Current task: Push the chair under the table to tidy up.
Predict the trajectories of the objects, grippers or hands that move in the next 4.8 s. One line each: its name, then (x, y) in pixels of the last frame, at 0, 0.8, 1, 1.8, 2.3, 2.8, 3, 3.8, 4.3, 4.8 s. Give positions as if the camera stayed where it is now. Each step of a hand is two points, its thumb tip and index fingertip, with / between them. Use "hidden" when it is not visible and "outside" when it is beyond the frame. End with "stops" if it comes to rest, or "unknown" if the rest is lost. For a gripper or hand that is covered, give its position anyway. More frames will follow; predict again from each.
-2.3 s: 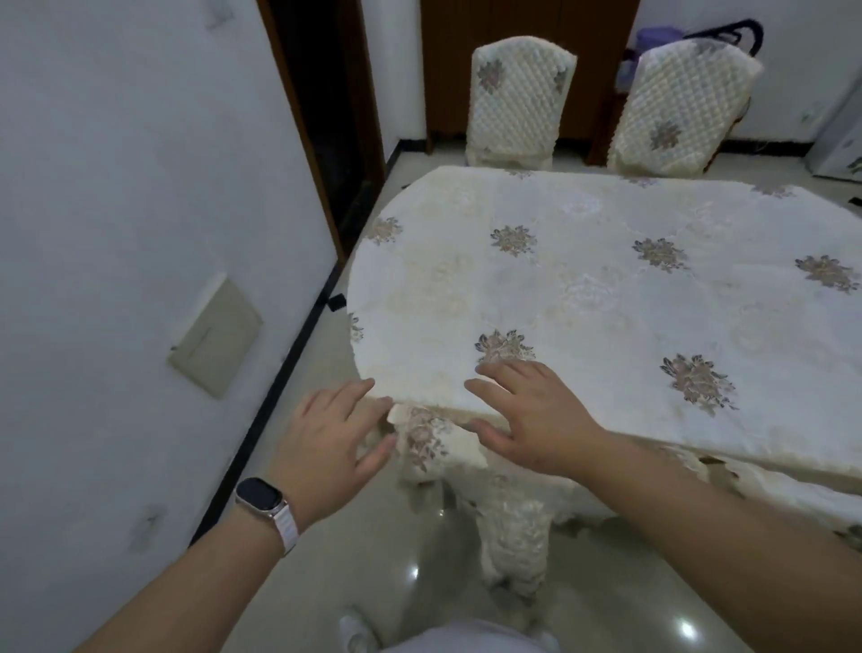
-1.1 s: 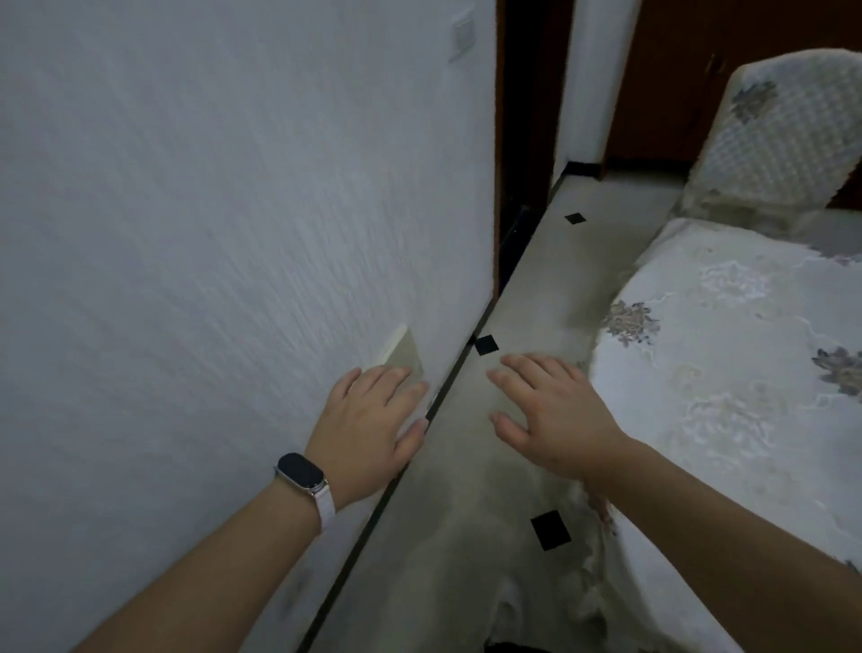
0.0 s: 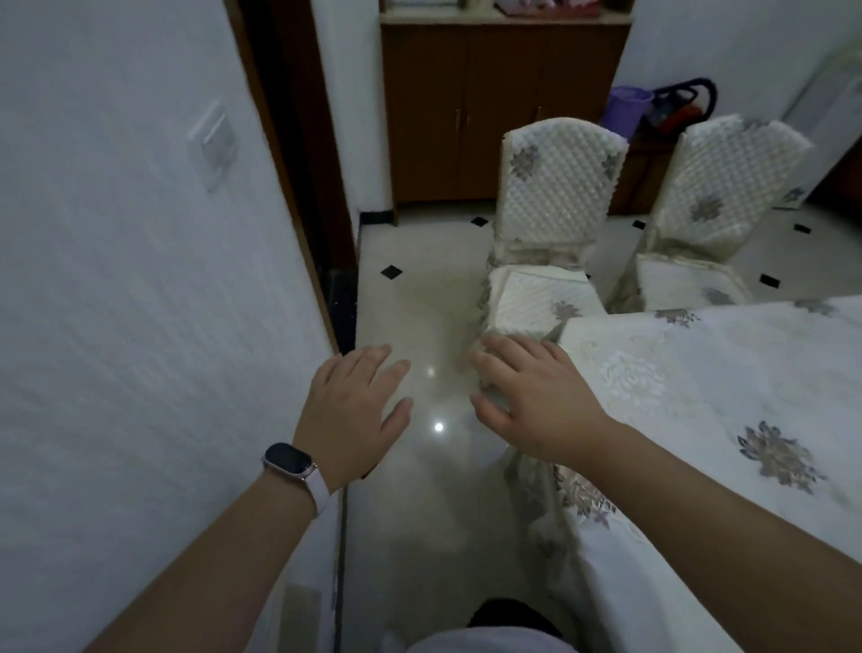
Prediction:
left hand: (404, 403)/(397, 374) (451, 204)/(447, 199) (458, 191)/(455, 187) (443, 114)/(448, 109) (445, 96)/(450, 92) (473, 76)/(478, 76) (486, 74)/(492, 76) (532, 61)/(542, 64) (579, 67)/(590, 70) (618, 82)/(629, 86)
right hand: (475, 401)/(475, 363) (489, 208)/(490, 196) (498, 191)/(500, 182) (467, 120)/(476, 117) (465, 102)/(474, 100) (493, 84)/(501, 83) (510, 82)/(519, 82) (536, 72)/(550, 76) (579, 80)/(593, 83) (611, 92)/(623, 98)

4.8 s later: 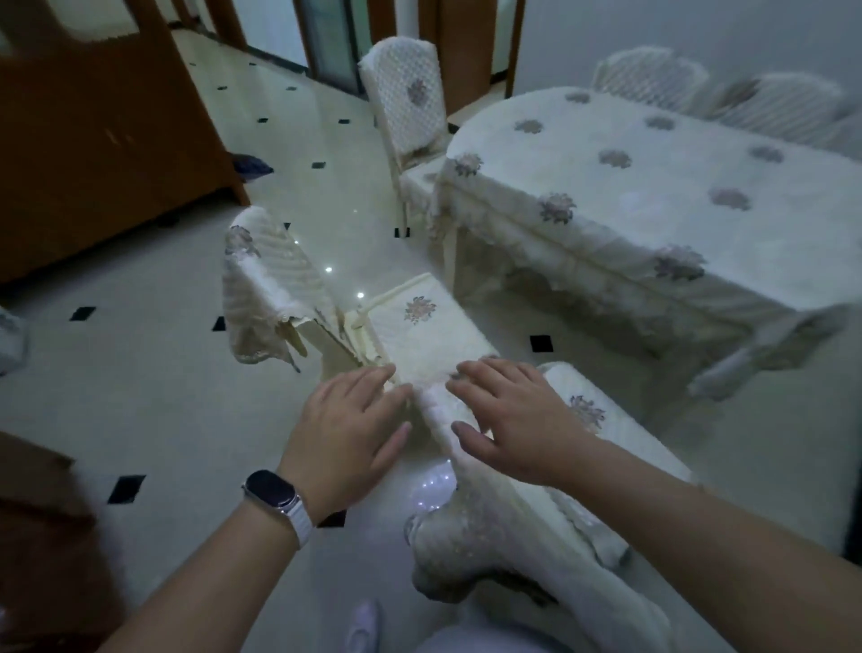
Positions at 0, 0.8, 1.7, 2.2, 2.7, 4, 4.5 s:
dining chair with white quilted floral cover: (539, 518) (539, 518) (527, 499) (538, 508) (533, 513) (574, 461) (580, 456)
left hand: (403, 423)/(401, 392) (454, 460)/(478, 435) (470, 481)/(484, 448) (473, 462)/(489, 444) (474, 464)/(491, 444) (626, 370)/(627, 353) (635, 348)/(635, 333)
right hand: (459, 425)/(457, 391) (542, 576)/(581, 544) (529, 597)/(572, 561) (537, 572)/(565, 557) (545, 567)/(569, 559) (731, 445)/(754, 438) (727, 425)/(753, 418)

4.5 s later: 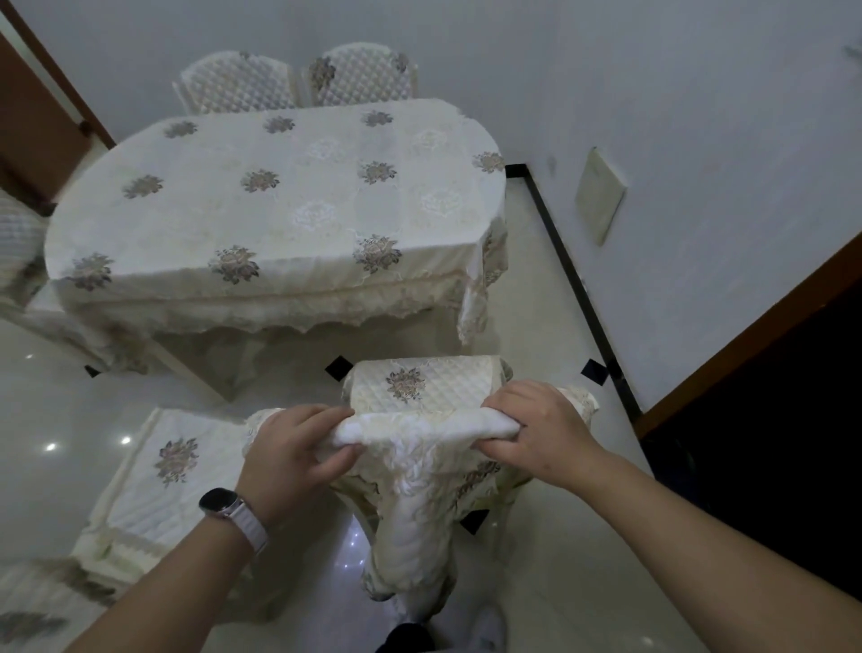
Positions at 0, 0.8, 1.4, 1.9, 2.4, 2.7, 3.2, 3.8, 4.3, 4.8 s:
dining chair with white quilted floral cover: (420, 464) (387, 434) (364, 411) (358, 388) (342, 377) (332, 366) (329, 354) (322, 345) (314, 329) (329, 314)
left hand: (358, 444)/(351, 417) (326, 413)/(321, 389) (307, 393)/(303, 374) (301, 367)/(298, 351) (288, 346)/(285, 330) (276, 333)/(274, 318) (281, 330)/(276, 317) (280, 312)/(278, 300) (267, 291)/(267, 279) (287, 281)/(283, 273)
right hand: (474, 441)/(484, 414) (435, 408)/(447, 384) (410, 382)/(422, 363) (400, 356)/(411, 337) (382, 343)/(396, 326) (369, 335)/(383, 316) (369, 323)/(384, 309) (364, 310)/(380, 298) (353, 296)/(367, 284) (368, 281)/(380, 269)

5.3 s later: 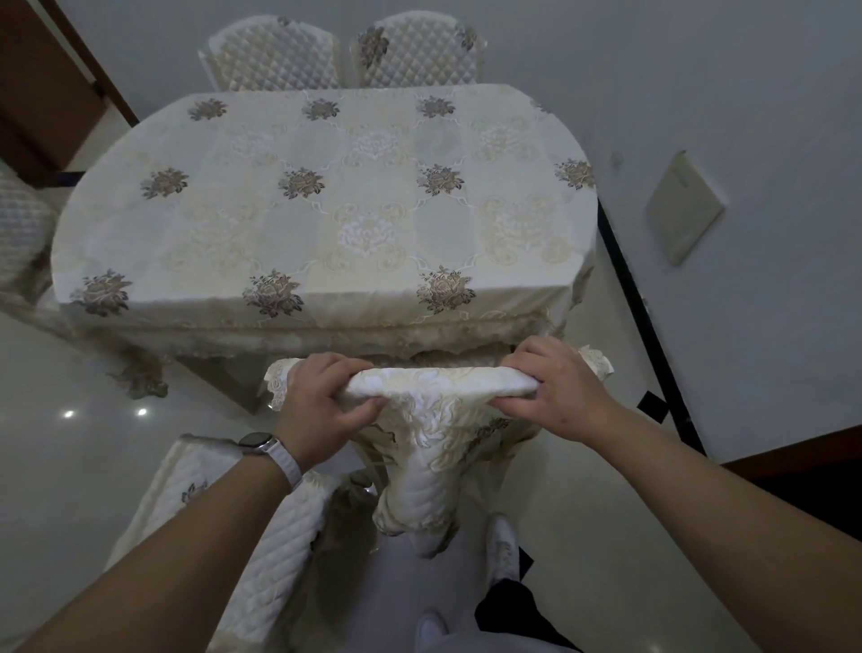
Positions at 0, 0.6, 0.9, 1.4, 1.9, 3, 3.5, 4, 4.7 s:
dining chair with white quilted floral cover: (434, 434) (439, 408) (444, 406) (445, 396) (438, 385) (430, 372) (444, 363) (447, 360) (455, 366)
left hand: (381, 396)/(371, 373) (395, 357)/(384, 339) (405, 354)/(394, 337) (407, 339)/(396, 322) (402, 318)/(385, 306) (383, 308)/(370, 294) (407, 302)/(392, 290) (416, 304)/(401, 292) (428, 317)/(412, 305)
right hand: (490, 400)/(496, 375) (500, 356)/(503, 336) (509, 352)/(509, 331) (512, 335)/(510, 315) (508, 314)/(507, 296) (474, 313)/(481, 296) (497, 295)/(496, 283) (510, 295)/(503, 286) (518, 309)/(511, 299)

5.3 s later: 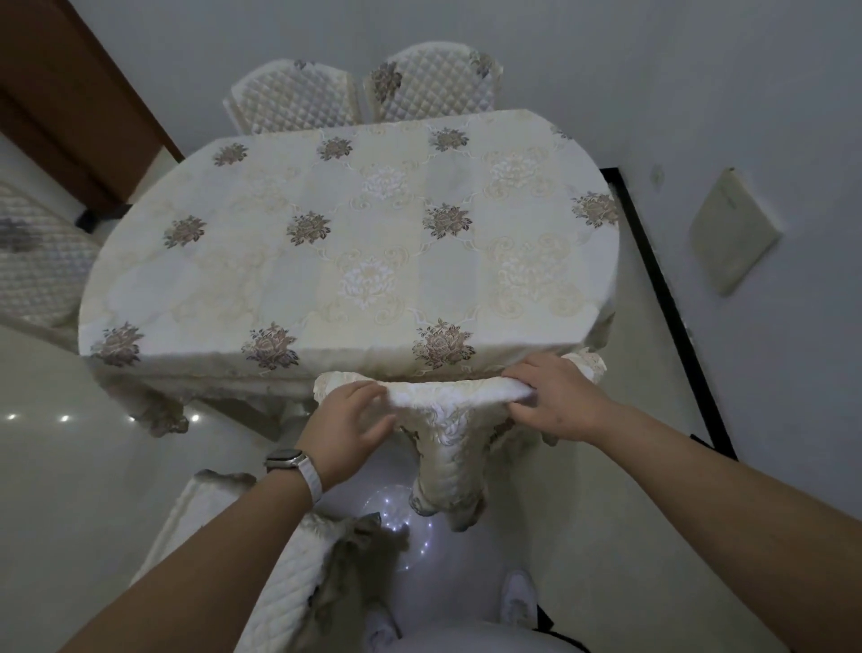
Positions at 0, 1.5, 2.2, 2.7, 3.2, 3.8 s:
dining chair with white quilted floral cover: (453, 431) (399, 464) stops
dining chair with white quilted floral cover: (290, 586) (290, 586) (290, 586) (290, 586) (290, 586) outside
right hand: (512, 408)/(504, 382) outside outside outside outside outside

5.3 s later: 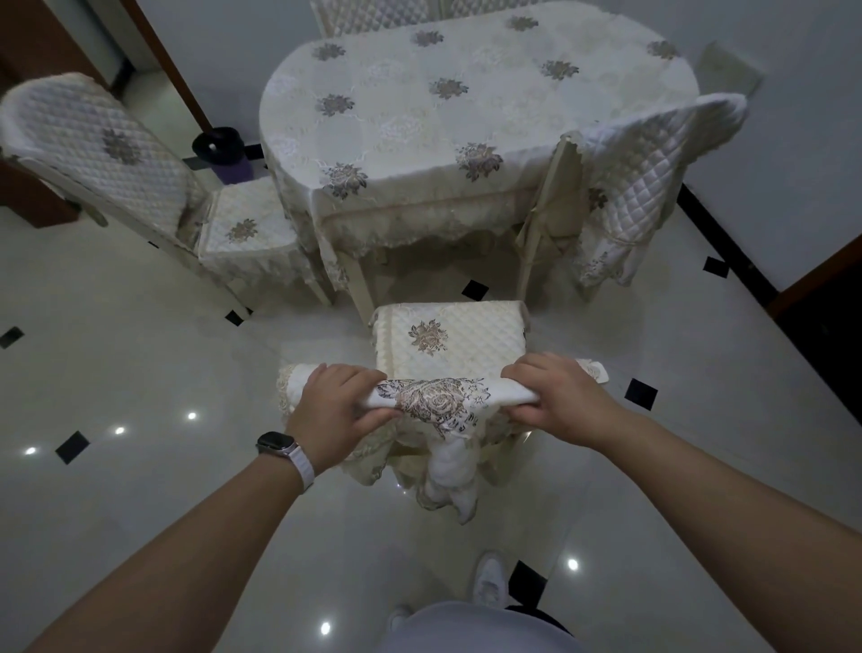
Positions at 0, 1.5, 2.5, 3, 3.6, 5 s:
dining chair with white quilted floral cover: (442, 411) (437, 378) (438, 328) (446, 302) (458, 289) (420, 267)
left hand: (399, 405)/(380, 382) (376, 341)/(366, 318) (376, 240)/(363, 235) (423, 192)/(404, 195) (462, 176)/(435, 177) (382, 116)/(370, 126)
right hand: (506, 407)/(502, 386) (478, 348)/(483, 331) (466, 242)/(468, 221) (502, 184)/(503, 175) (528, 153)/(522, 150) (454, 134)/(457, 127)

